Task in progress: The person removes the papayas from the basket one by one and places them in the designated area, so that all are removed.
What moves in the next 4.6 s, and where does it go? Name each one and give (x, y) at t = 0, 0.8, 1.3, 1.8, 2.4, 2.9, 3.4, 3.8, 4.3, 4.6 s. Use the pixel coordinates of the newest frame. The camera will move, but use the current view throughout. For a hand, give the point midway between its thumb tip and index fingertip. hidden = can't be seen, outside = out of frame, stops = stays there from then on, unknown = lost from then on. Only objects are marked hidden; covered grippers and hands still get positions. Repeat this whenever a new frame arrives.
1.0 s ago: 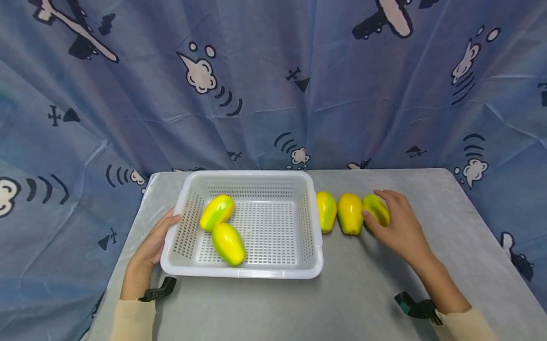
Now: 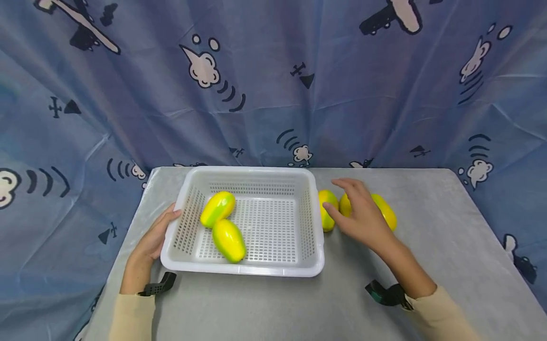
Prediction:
yellow-green papaya: (229, 241) (229, 241) (229, 241) (229, 241) (229, 241) (229, 240) (231, 238) (233, 237) (242, 231) (249, 229)
right hand: (338, 195) (300, 195) (282, 198) (260, 206) (238, 222) (235, 226) (230, 233) (233, 235) (243, 228) (249, 225)

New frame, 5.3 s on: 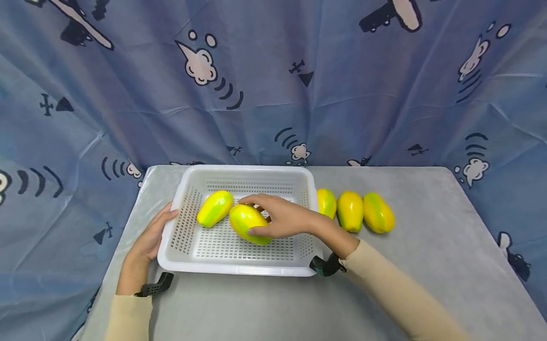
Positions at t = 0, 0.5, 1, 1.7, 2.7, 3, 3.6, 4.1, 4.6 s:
yellow-green papaya: (250, 224) (263, 218) (271, 222) (295, 215) (329, 220) (339, 222) (344, 233) (344, 241) (341, 246)
right hand: (253, 217) (266, 211) (276, 214) (304, 207) (341, 211) (353, 212) (359, 223) (357, 231) (355, 235)

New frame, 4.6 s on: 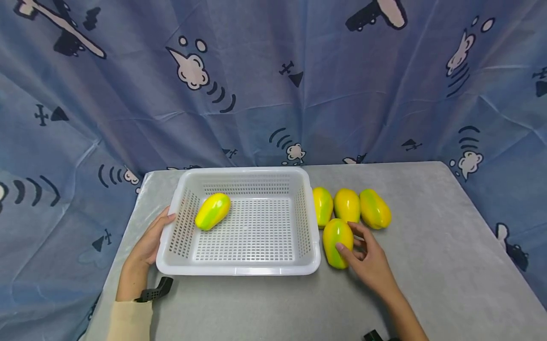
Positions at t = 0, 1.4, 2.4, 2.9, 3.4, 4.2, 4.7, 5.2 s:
right hand: (351, 232) (352, 233) (354, 225) (342, 213) (327, 207) (296, 201) (279, 205) (269, 205)

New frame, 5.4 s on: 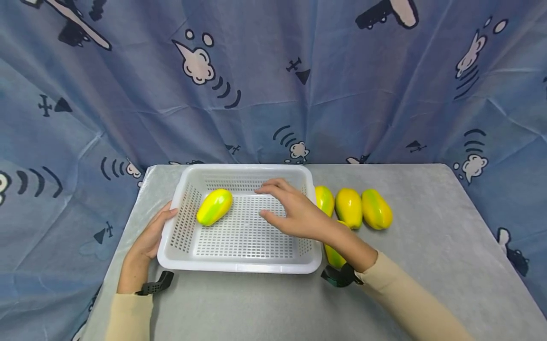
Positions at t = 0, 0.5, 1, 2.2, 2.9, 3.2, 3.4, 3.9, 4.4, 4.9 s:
yellow-green papaya: (215, 207) (215, 207) (215, 207) (214, 208) (217, 213) (219, 213) (220, 214) (221, 214) (225, 213) (234, 210)
right hand: (266, 203) (250, 206) (237, 208) (218, 213) (225, 211) (225, 211) (227, 212) (228, 214) (232, 213) (241, 211)

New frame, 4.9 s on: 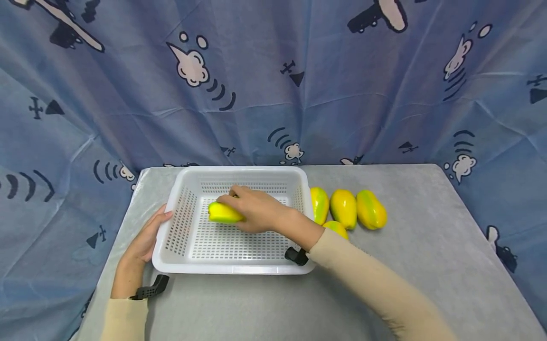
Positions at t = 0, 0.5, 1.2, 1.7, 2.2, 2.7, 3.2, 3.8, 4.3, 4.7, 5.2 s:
yellow-green papaya: (229, 212) (234, 214) (246, 216) (257, 215) (275, 214) (299, 214) (329, 215) (353, 222) (366, 233) (369, 241) (368, 245)
right hand: (237, 212) (242, 215) (255, 218) (266, 217) (286, 213) (312, 213) (343, 213) (367, 221) (380, 230) (381, 237) (381, 240)

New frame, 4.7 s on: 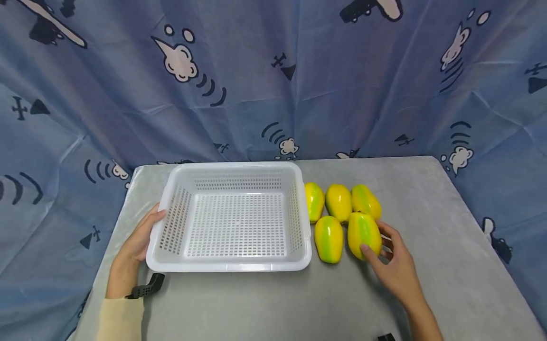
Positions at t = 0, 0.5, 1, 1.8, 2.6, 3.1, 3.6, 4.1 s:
right hand: (376, 232) (376, 235) (373, 236) (374, 235) (390, 235) stops

